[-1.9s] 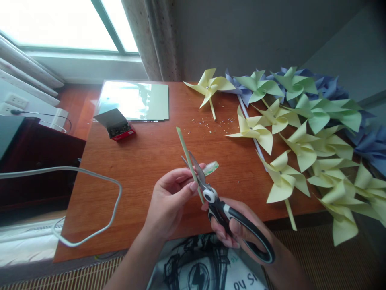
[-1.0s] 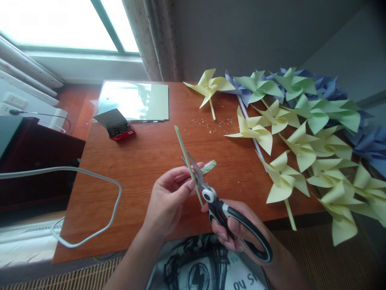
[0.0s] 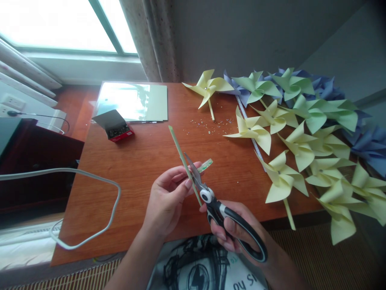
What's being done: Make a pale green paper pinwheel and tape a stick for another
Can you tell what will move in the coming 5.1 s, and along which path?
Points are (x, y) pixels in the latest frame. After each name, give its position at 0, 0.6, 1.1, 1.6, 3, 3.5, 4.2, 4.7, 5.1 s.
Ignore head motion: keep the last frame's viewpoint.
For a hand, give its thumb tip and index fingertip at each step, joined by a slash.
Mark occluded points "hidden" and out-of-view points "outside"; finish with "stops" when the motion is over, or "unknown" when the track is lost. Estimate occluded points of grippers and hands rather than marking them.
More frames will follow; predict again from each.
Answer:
black and white scissors: (212, 205) (212, 205) (231, 203) (207, 164) (201, 166) stops
pale green rolled paper stick: (186, 167) (187, 167) (162, 159) (174, 166) (195, 179) (198, 181) (196, 182) (192, 180) (188, 171)
small roll of clear tape: (205, 166) (207, 167) (182, 156) (192, 164) (207, 169) (212, 168) (217, 170) (216, 175) (215, 180)
left hand: (194, 179)/(190, 172) (196, 180)/(192, 174) (172, 169)/(166, 162) (180, 177)/(175, 169) (200, 186)/(196, 177) (203, 187)/(200, 177) (201, 185)/(197, 180) (197, 181)/(194, 176) (198, 178)/(192, 173)
right hand: (225, 220)/(201, 215) (225, 222)/(202, 215) (232, 225)/(225, 198) (212, 182)/(213, 161) (204, 181)/(203, 169) (211, 183)/(204, 176) (216, 182)/(211, 175) (215, 187)/(212, 179) (214, 192)/(212, 183)

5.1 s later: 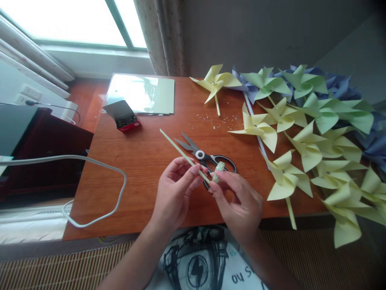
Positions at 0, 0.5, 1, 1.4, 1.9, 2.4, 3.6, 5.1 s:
pale green rolled paper stick: (191, 162) (195, 160) (202, 155) (204, 156) (202, 150) (201, 147) (203, 153) (213, 154)
left hand: (200, 168)/(195, 164) (203, 171)/(200, 168) (205, 174)/(203, 161) (203, 172)/(203, 170) (211, 178)/(201, 170) (209, 178)/(200, 169) (203, 171)/(202, 167) (208, 175)/(208, 171)
right hand: (215, 183)/(214, 174) (215, 182)/(220, 169) (217, 181)/(218, 165) (215, 177)/(222, 162) (213, 177)/(217, 165) (214, 185)/(219, 163) (221, 179)/(216, 174) (220, 179)/(214, 170)

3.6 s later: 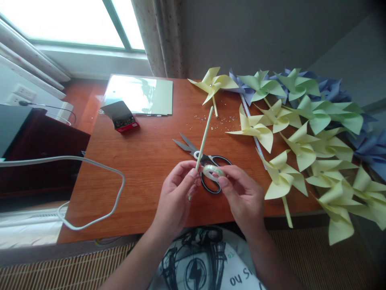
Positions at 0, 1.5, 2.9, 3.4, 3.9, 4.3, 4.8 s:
pale green rolled paper stick: (201, 153) (211, 154) (211, 156) (208, 158) (208, 155) stops
left hand: (201, 171)/(200, 167) (206, 174)/(206, 171) (203, 170)/(201, 176) (202, 170)/(199, 176) (203, 169)/(199, 180) (203, 168)/(200, 179) (206, 175)/(204, 178)

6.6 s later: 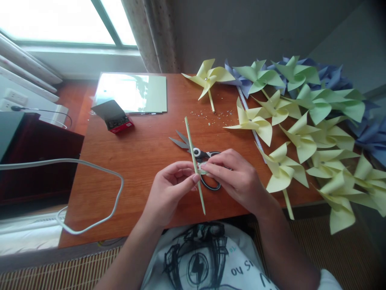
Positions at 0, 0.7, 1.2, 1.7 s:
pale green rolled paper stick: (195, 166) (193, 164) (192, 162) (183, 157)
small roll of clear tape: (203, 168) (202, 167) (201, 167) (197, 163)
left hand: (202, 179)/(200, 169) (200, 176)/(196, 165) (199, 171)/(196, 164) (192, 169)/(190, 163)
right hand: (211, 174)/(201, 169) (208, 171)/(195, 165) (207, 168)/(195, 163) (211, 180)/(209, 163)

